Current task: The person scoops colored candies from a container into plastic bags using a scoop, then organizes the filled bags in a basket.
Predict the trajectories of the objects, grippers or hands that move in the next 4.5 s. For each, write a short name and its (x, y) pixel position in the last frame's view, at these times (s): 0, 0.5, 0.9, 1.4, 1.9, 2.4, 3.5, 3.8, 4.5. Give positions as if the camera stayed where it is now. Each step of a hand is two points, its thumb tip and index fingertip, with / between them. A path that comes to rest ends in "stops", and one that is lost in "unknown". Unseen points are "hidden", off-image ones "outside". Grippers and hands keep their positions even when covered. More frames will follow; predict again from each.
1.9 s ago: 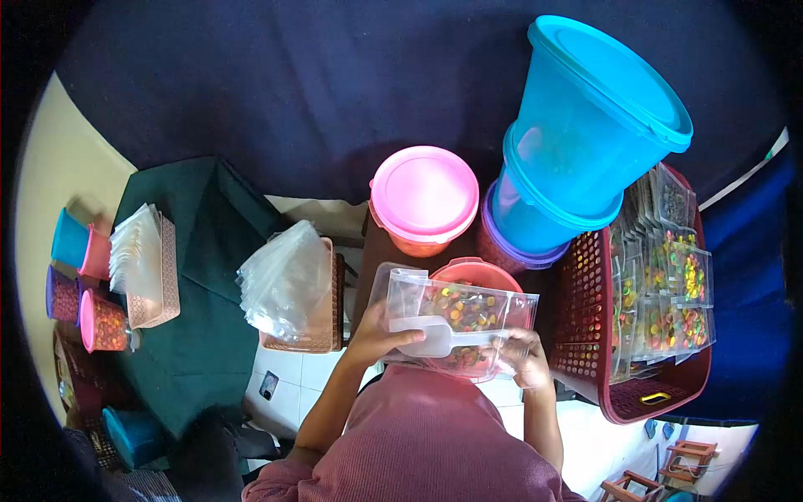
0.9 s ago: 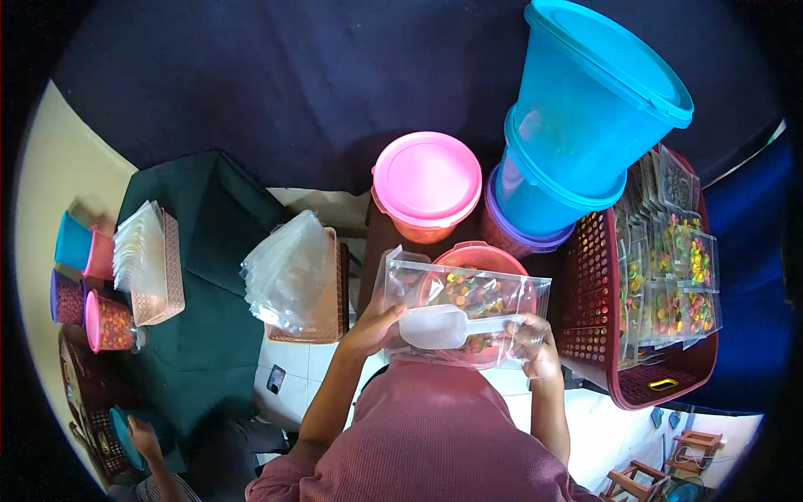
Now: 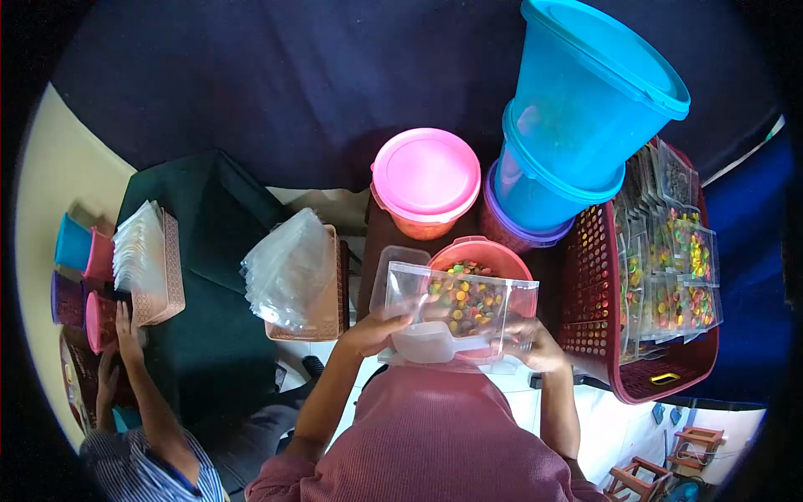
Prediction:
clear plastic zip bag: (457, 316) (448, 311) (447, 318) (437, 316) (417, 315) (369, 315) (385, 322) (388, 323) (386, 300)
translucent white plastic scoop: (438, 341) (441, 316) (437, 324) (439, 323) (465, 314) (500, 262) (488, 290) (488, 313) (461, 309)
left hand: (413, 318)/(432, 299) (387, 322)/(425, 293) (394, 328)/(427, 304) (377, 317)/(405, 303) (360, 314)/(391, 293) (330, 321)/(357, 305) (346, 314)/(389, 299) (363, 310)/(390, 299) (314, 304)/(364, 289)
right hand: (493, 346)/(487, 339) (501, 308)/(491, 311) (490, 338)/(484, 331) (497, 341)/(488, 330) (507, 332)/(504, 324) (521, 271)/(520, 272) (497, 281)/(504, 275) (494, 293)/(504, 290) (496, 286)/(484, 293)

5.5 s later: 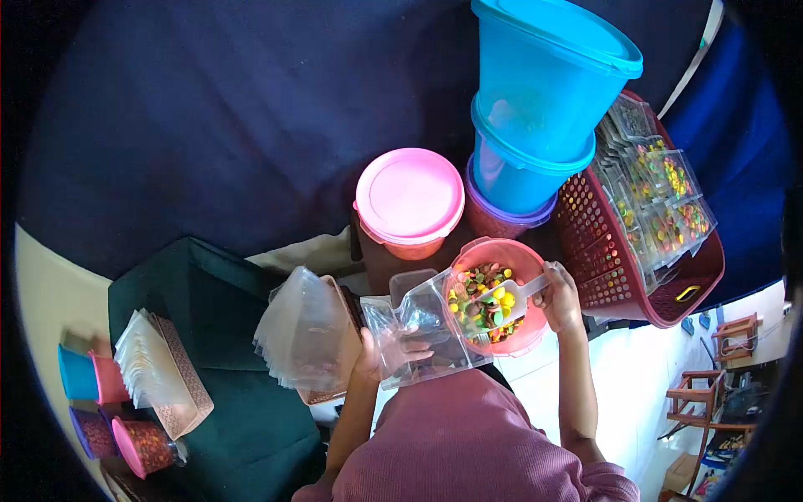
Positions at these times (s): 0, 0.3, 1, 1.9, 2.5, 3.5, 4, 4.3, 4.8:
clear plastic zip bag: (420, 333) (423, 333) (447, 319) (493, 316) (488, 317) (448, 320) (438, 319) (417, 323) (411, 337)
translucent white plastic scoop: (509, 300) (502, 306) (495, 307) (502, 324) (496, 330) (489, 335) (505, 316) (552, 264) (495, 273)
left hand: (354, 330)/(403, 323) (357, 330)/(408, 322) (385, 328)/(437, 311) (439, 333)/(455, 311) (437, 345)/(458, 320) (394, 349)/(423, 318) (381, 347)/(415, 316) (363, 357)/(394, 326) (351, 382)/(364, 331)
right hand: (550, 263)/(547, 272) (543, 264)/(540, 273) (536, 265)/(523, 276) (567, 321)/(544, 317) (551, 323)/(534, 324) (551, 322)/(532, 327) (561, 312)/(547, 308) (586, 265)/(585, 257) (507, 277)/(508, 265)

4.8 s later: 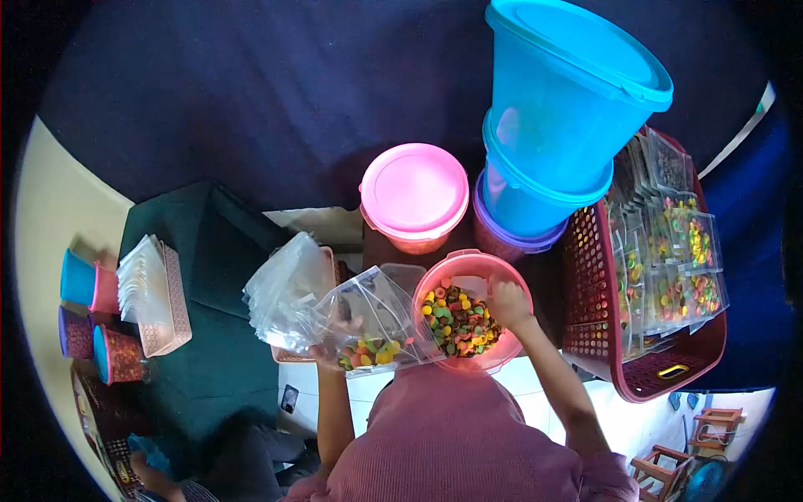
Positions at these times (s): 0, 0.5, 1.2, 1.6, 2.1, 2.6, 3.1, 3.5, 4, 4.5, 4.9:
clear plastic zip bag: (371, 325) (360, 336) (362, 325) (373, 318) (409, 315) (412, 309) (423, 311) (414, 320) (398, 329) (364, 319) (368, 319)
translucent white plastic scoop: (477, 289) (468, 288) (471, 339) (480, 309) (472, 294) (429, 299) (428, 304) (458, 309) (464, 320) (479, 288) (473, 278)
left hand: (303, 348)/(330, 306) (304, 367)/(333, 325) (304, 358)/(337, 322) (307, 334)/(345, 312) (349, 319)/(396, 309) (347, 321)/(395, 298) (364, 329)/(400, 302) (351, 343)/(398, 318) (333, 345)/(377, 326) (309, 332)/(344, 322) (308, 333)/(345, 321)
right hand: (487, 296)/(492, 284) (481, 296)/(484, 272) (488, 338)/(485, 332) (499, 301)/(499, 296) (504, 295)/(512, 292) (468, 316)/(447, 283) (468, 285)/(447, 279) (500, 286)/(489, 271) (534, 297)/(518, 285) (521, 272)/(503, 279) (487, 257)/(484, 270)

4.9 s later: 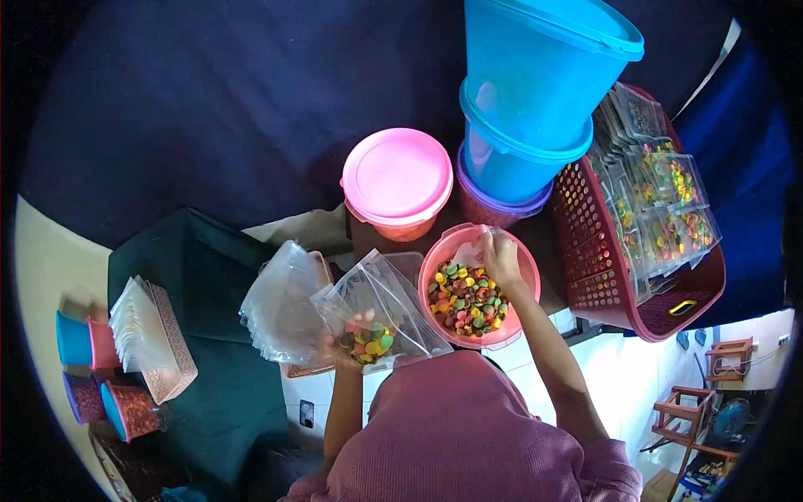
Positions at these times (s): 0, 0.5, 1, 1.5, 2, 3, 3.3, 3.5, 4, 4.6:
clear plastic zip bag: (378, 314) (375, 315) (384, 318) (385, 320) (380, 318) (419, 302) (428, 301) (435, 297) (443, 293) (446, 296)
translucent white plastic scoop: (473, 252) (477, 277) (477, 286) (478, 298) (484, 308) (507, 267) (490, 268) (485, 265) (474, 276) (474, 286)
left hand: (319, 341)/(355, 321) (315, 342)/(350, 319) (332, 349)/(361, 341) (337, 355)/(362, 345) (331, 347)/(356, 340) (361, 316)/(402, 302) (372, 316)/(412, 302) (380, 312)/(417, 297) (402, 300)/(419, 291) (400, 316)/(417, 300)
right hand: (484, 229)/(482, 242) (485, 236)/(486, 250) (483, 242)/(480, 263) (474, 255)/(476, 280) (478, 254)/(480, 275) (562, 220)/(549, 234) (547, 223)/(534, 237) (544, 219)/(529, 231) (515, 234)/(506, 248) (486, 288)/(485, 269)

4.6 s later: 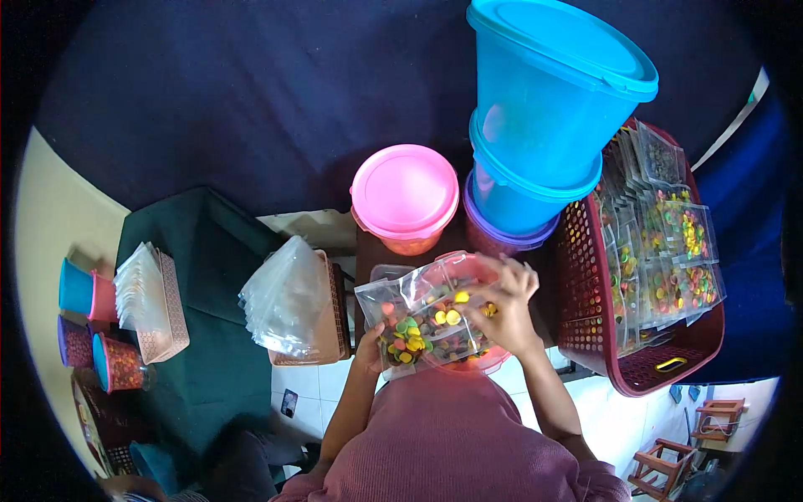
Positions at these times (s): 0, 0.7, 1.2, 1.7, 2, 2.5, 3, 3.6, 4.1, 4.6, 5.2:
clear plastic zip bag: (425, 315) (420, 313) (432, 298) (444, 295) (434, 318) (354, 308) (359, 305) (370, 266) (388, 227) (371, 258) (368, 327)
translucent white plastic scoop: (452, 310) (450, 311) (442, 294) (467, 261) (481, 330) (494, 289) (451, 316) (454, 318) (458, 332) (456, 332) (484, 309)
left hand: (380, 326)/(401, 313) (364, 323)/(396, 309) (372, 315)/(407, 297) (381, 308)/(430, 290) (379, 327)/(414, 302) (302, 332)/(336, 312) (305, 334)/(341, 306) (315, 282)/(352, 258) (334, 247)/(368, 223) (322, 273)/(351, 253) (312, 351)/(338, 327)
right hand: (464, 314)/(465, 295) (503, 279)/(486, 288) (515, 264)/(498, 271) (528, 237)/(516, 243) (531, 275)/(518, 291) (533, 279)/(522, 276) (467, 313)/(462, 309) (460, 319)/(458, 314) (467, 311)/(466, 317) (476, 293)/(471, 308) (534, 270)/(516, 286)

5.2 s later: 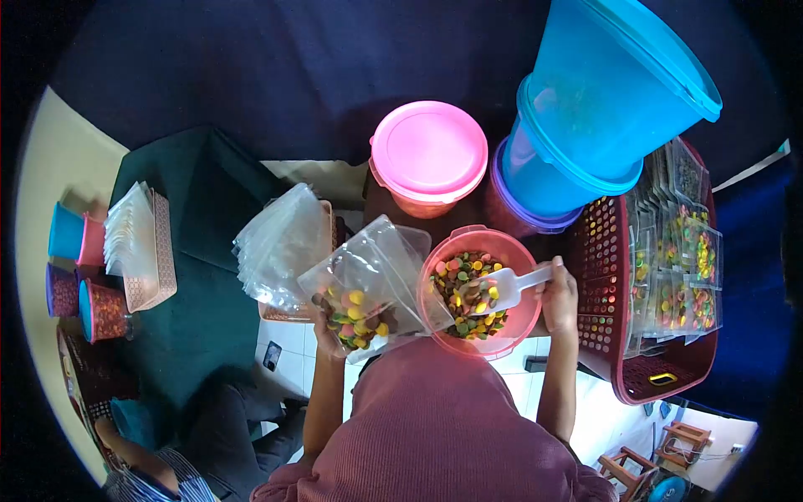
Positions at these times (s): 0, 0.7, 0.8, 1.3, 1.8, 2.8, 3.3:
clear plastic zip bag: (373, 291) (438, 289) (441, 289) (456, 269) (442, 285) (429, 277) (420, 275)
translucent white plastic scoop: (501, 289) (489, 294) (496, 286) (492, 236) (500, 289) (505, 267) (505, 267)
left hand: (309, 313)/(339, 288) (387, 297)/(415, 283) (385, 294)/(415, 282) (407, 284)/(435, 278) (392, 297)/(421, 279) (369, 280)/(382, 256) (352, 284)/(362, 261)
right hand: (559, 257)/(538, 270) (553, 259)/(530, 275) (560, 255)/(535, 270) (562, 224)/(540, 235) (568, 242)/(545, 261) (481, 294)/(480, 282) (482, 299)/(484, 288)

